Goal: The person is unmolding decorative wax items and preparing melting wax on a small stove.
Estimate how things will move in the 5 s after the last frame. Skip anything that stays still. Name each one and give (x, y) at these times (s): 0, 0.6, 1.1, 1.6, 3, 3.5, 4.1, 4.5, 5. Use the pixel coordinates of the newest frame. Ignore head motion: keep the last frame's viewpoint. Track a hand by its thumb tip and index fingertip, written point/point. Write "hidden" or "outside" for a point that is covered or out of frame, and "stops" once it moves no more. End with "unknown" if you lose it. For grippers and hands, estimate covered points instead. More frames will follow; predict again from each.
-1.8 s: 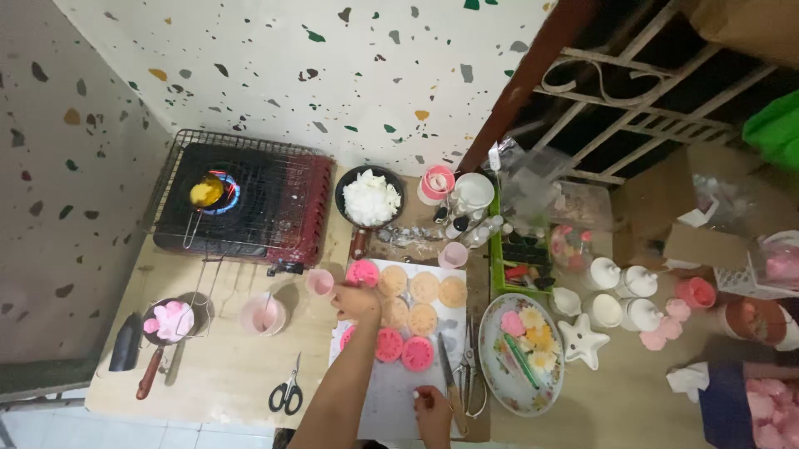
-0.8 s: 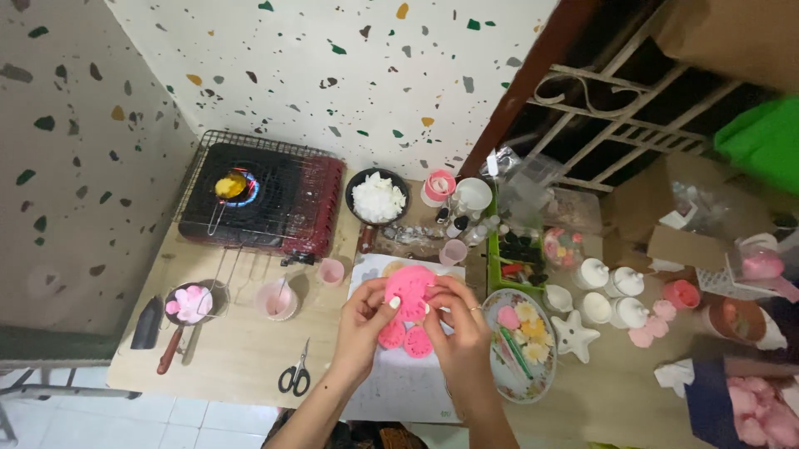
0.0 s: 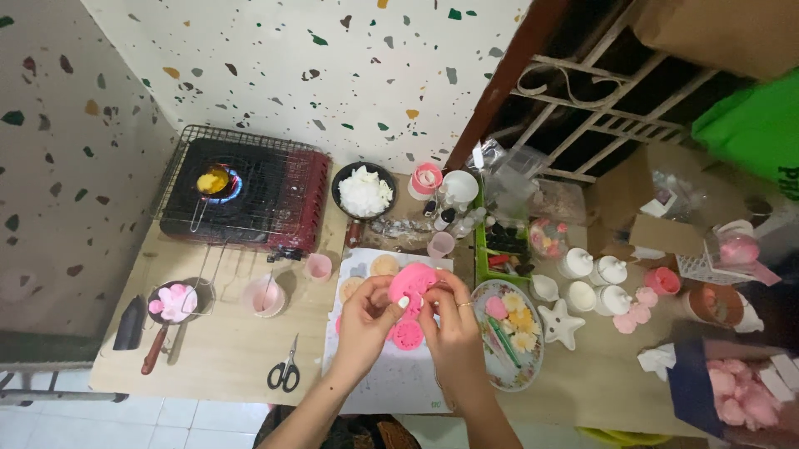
round pink silicone mold: (413, 287) (405, 298) (415, 303) (421, 303) (418, 288) (422, 293) (425, 306) stops
left hand: (404, 302)/(401, 282) (399, 300)/(397, 284) (404, 304)/(406, 287) (412, 307)/(415, 291) (405, 297)/(405, 281) (409, 296)/(409, 277) (412, 305)/(413, 288) (418, 314)/(415, 291) (416, 311)/(414, 296)
right hand: (425, 307)/(430, 297) (422, 307)/(425, 298) (434, 319)/(437, 309) (436, 320)/(441, 310) (446, 305)/(446, 294) (448, 307)/(443, 295) (439, 319)/(442, 310) stops

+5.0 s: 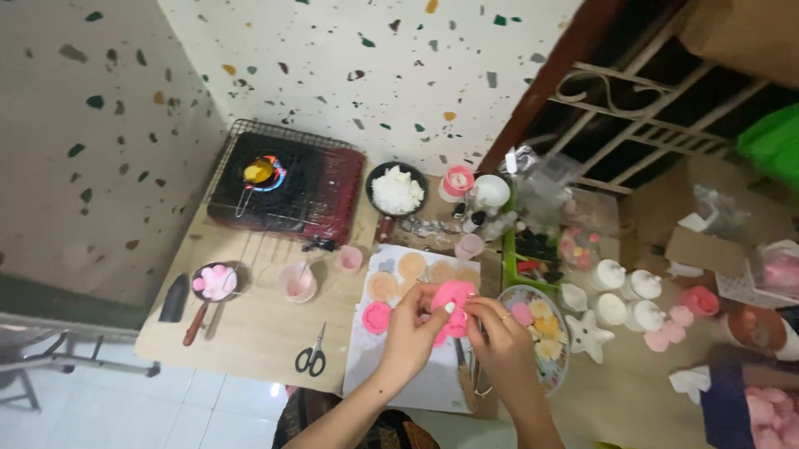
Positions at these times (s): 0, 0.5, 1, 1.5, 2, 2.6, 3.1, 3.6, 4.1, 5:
round pink silicone mold: (453, 306) (436, 303) (414, 306) (396, 267) (384, 256) stops
left hand: (446, 307)/(444, 293) (440, 312)/(439, 300) (413, 311)/(407, 304) (367, 315)/(362, 302) (326, 329)/(332, 327) (323, 335)/(330, 334) (314, 336)/(322, 334) (311, 342)/(318, 342) (301, 351)/(304, 357) (327, 336)/(330, 341)
right hand: (469, 320)/(469, 307) (452, 318)/(454, 307) (435, 307)/(442, 290) (409, 268)/(410, 262) (396, 256)/(399, 254) (392, 263)/(401, 271) (400, 257)/(404, 258) (408, 264)/(411, 264) (378, 357)/(378, 349) (374, 356)/(374, 353)

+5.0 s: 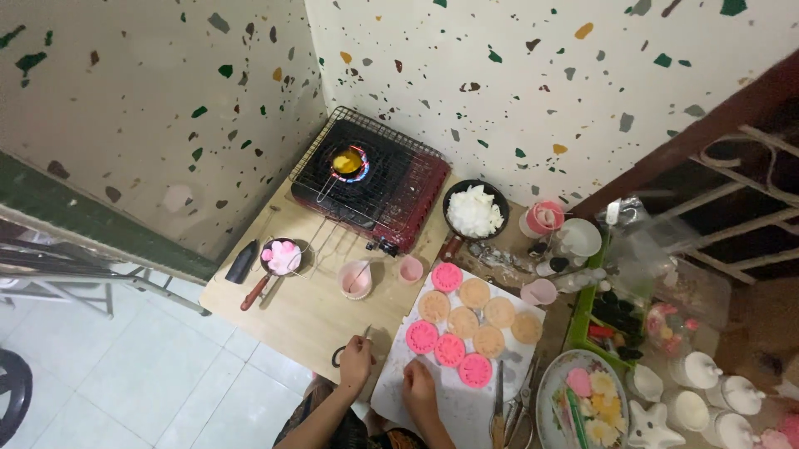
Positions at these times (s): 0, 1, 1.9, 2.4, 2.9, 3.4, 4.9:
round beige silicone mold: (473, 293) (473, 293) (473, 293) (478, 296) (489, 269) (543, 300) (586, 382)
left hand: (367, 338)/(368, 344) (416, 305)/(417, 302) (454, 297)/(458, 288) (465, 291)/(471, 274) (482, 289)/(490, 280) (511, 305)/(513, 290) (543, 390)/(543, 366)
right hand: (407, 374)/(408, 370) (412, 387)/(413, 380) (404, 370)/(407, 367) (425, 396)/(424, 387) (439, 412)/(436, 402) (562, 364)/(565, 356) (563, 380)/(565, 376)

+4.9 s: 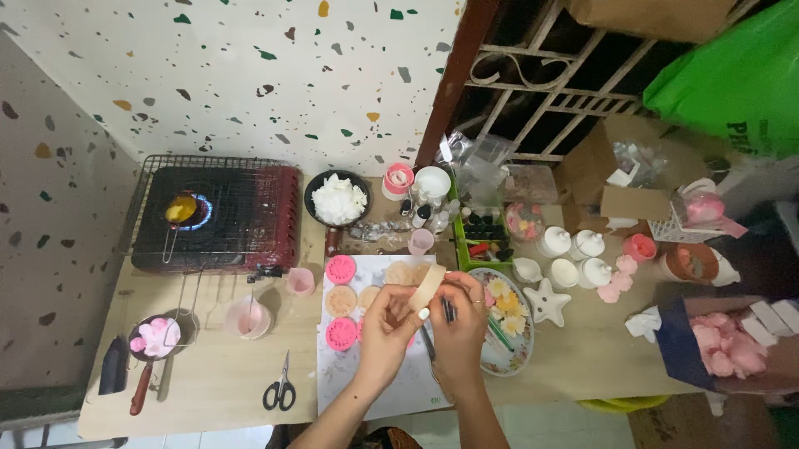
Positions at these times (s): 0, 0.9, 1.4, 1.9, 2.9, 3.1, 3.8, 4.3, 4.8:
round beige silicone mold: (427, 288) (390, 291) (371, 266) stops
round beige silicone mold: (399, 274) (399, 274) (399, 274) (399, 274) (399, 274) (399, 274) (399, 274) (392, 263) (426, 265)
left hand: (426, 314)/(418, 294) (375, 307)/(368, 298) (345, 307)/(348, 299) (320, 347)/(321, 341) (290, 347)/(287, 339) (297, 343)/(295, 335) (389, 270)/(385, 266) (394, 274)/(401, 263) (413, 274)/(409, 266)
right hand: (433, 296)/(434, 292) (412, 299)/(417, 285) (382, 261)/(383, 256) (378, 262)/(380, 260) (330, 366)/(329, 359) (331, 364)/(332, 359) (427, 373)/(424, 363) (441, 370)/(440, 369) (440, 281)/(441, 272)

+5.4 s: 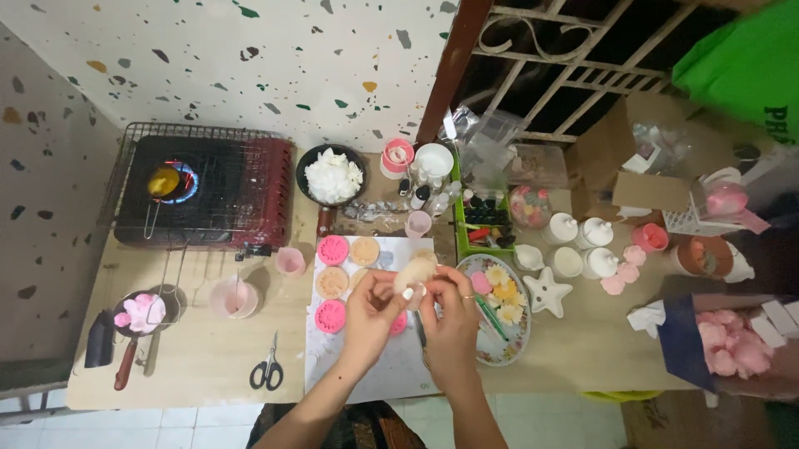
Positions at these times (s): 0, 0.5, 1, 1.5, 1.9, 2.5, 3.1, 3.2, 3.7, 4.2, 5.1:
round beige silicone mold: (415, 278) (405, 289) (402, 293) (406, 299) (405, 298) (408, 297) (401, 299) (403, 301) (395, 306) (385, 289) (392, 254)
left hand: (408, 294)/(401, 282) (396, 290)/(390, 279) (395, 293)/(387, 275) (397, 301)/(387, 282) (399, 303)/(386, 283) (407, 305)/(392, 281) (406, 312)/(380, 277) (407, 312)/(380, 276) (396, 313)/(380, 288) (368, 286)/(359, 278) (357, 293)/(360, 289)
right hand: (427, 296)/(429, 288) (424, 309)/(426, 299) (423, 308)/(421, 298) (422, 308)/(423, 303) (417, 312)/(419, 306) (416, 309)/(419, 303) (403, 313)/(409, 306) (405, 312)/(413, 305) (398, 314)/(417, 309) (402, 292)/(410, 281) (409, 266)/(413, 266)

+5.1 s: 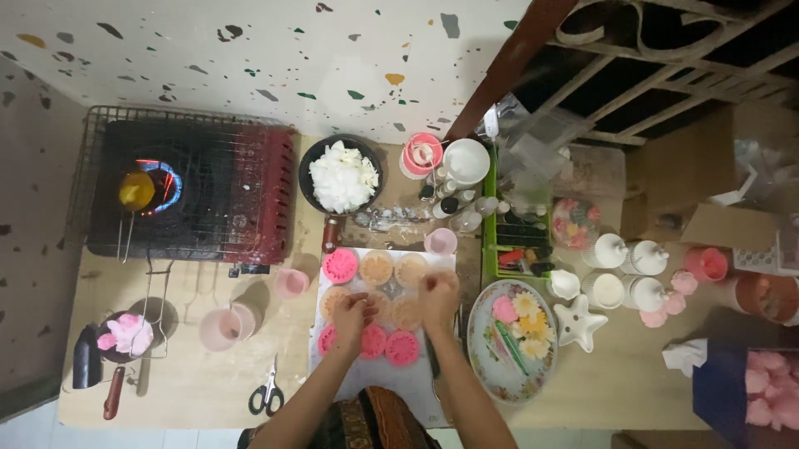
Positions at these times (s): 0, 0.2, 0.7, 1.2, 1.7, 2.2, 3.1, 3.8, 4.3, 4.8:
round beige silicone mold: (442, 276) (442, 276) (442, 276) (442, 276) (442, 276) (442, 276) (444, 260) (476, 383) (479, 395) (481, 391)
left hand: (364, 302)/(367, 295) (366, 301)/(370, 295) (305, 306)/(314, 312) (260, 356)/(258, 352) (262, 363)/(265, 361) (381, 293)/(382, 286) (437, 270)/(431, 258) (453, 396)/(455, 378) (459, 415)/(458, 393) (468, 431)/(464, 406)
right hand: (423, 276)/(428, 275) (413, 281)/(421, 287) (417, 303)/(422, 303) (330, 377)/(333, 370) (327, 367)/(330, 364) (379, 385)/(377, 376) (445, 369)/(444, 368) (499, 421)/(552, 405) (495, 428)/(557, 445) (495, 420)/outside

